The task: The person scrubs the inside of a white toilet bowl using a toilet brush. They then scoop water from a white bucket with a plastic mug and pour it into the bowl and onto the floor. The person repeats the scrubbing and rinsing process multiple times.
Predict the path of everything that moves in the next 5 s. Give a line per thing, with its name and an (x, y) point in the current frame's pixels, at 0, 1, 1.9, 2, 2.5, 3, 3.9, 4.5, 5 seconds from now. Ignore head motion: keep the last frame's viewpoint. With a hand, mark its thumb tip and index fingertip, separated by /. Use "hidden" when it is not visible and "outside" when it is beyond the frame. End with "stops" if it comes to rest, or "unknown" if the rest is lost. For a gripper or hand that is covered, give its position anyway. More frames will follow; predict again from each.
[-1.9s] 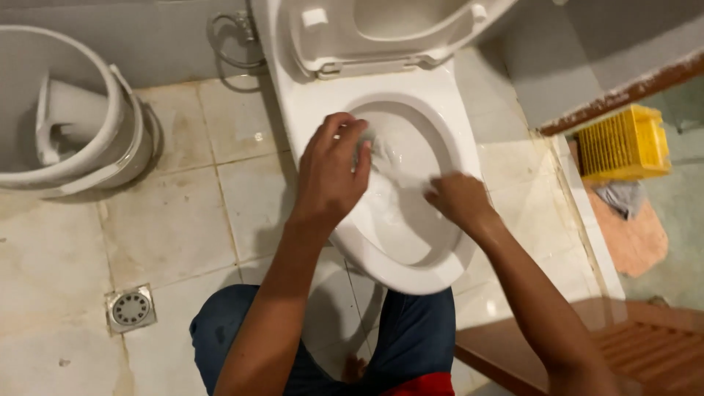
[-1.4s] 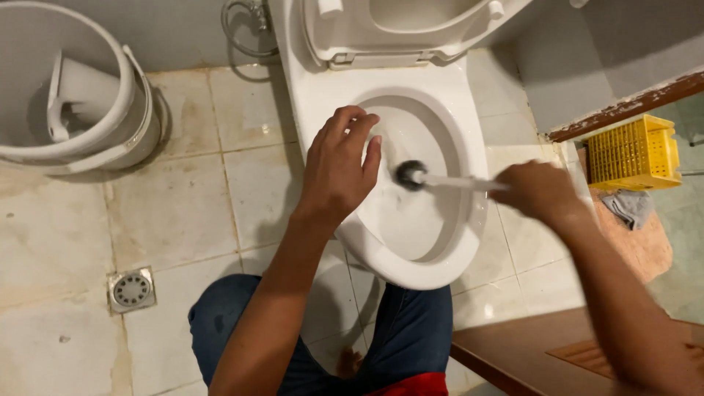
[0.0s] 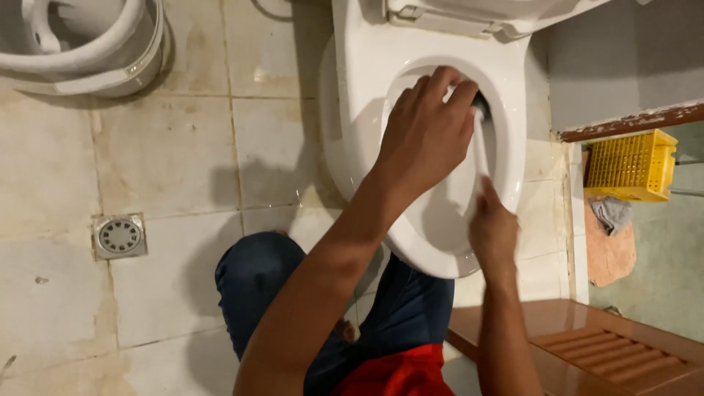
white toilet brush with black bristles: (482, 160) (450, 148) (465, 151) (467, 152) (465, 163) (470, 170) (495, 140) (511, 109) (508, 193)
left hand: (466, 110)/(468, 98) (476, 118)/(489, 100) (458, 113)/(467, 99) (451, 119)/(468, 105) (455, 122)/(472, 111) (452, 120)/(463, 100) (452, 112)/(461, 107) (469, 114)/(479, 96) (449, 108)/(452, 92)
right hand: (485, 199)/(487, 175) (457, 190)/(457, 204) (459, 203)/(452, 203) (456, 206)/(452, 205) (448, 205)/(461, 207) (441, 203)/(461, 207) (483, 115)/(505, 143) (491, 96)/(504, 121) (521, 165)/(533, 193)

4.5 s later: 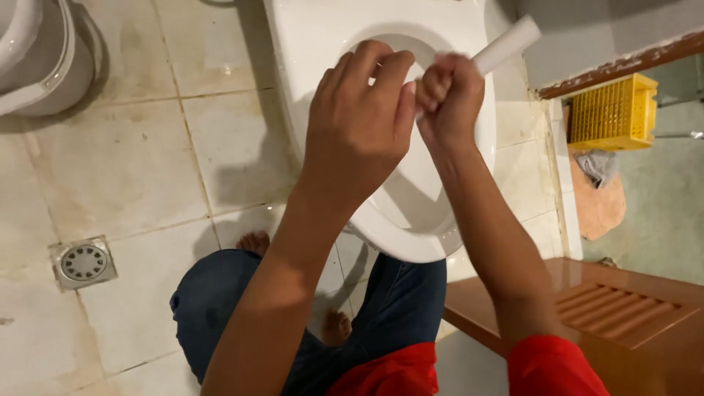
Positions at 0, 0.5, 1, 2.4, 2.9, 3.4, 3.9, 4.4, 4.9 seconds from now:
white toilet brush with black bristles: (462, 74) (474, 165) (414, 76) (403, 162) (411, 184) (417, 161) (417, 161) (465, 136) (461, 141)
left hand: (402, 87)/(410, 66) (377, 84)/(381, 64) (391, 84)/(396, 60) (411, 77)/(416, 59) (398, 77)/(403, 53) (385, 90)/(392, 64) (393, 85)/(396, 64) (413, 92)/(414, 74) (427, 103)/(427, 81)
right hand: (439, 61)/(456, 89) (483, 133)/(499, 163) (457, 57)/(456, 77) (394, 159)/(380, 153) (412, 188)/(395, 181) (410, 164)/(399, 162) (415, 168)/(399, 155) (460, 140)/(449, 133) (455, 145)/(444, 139)

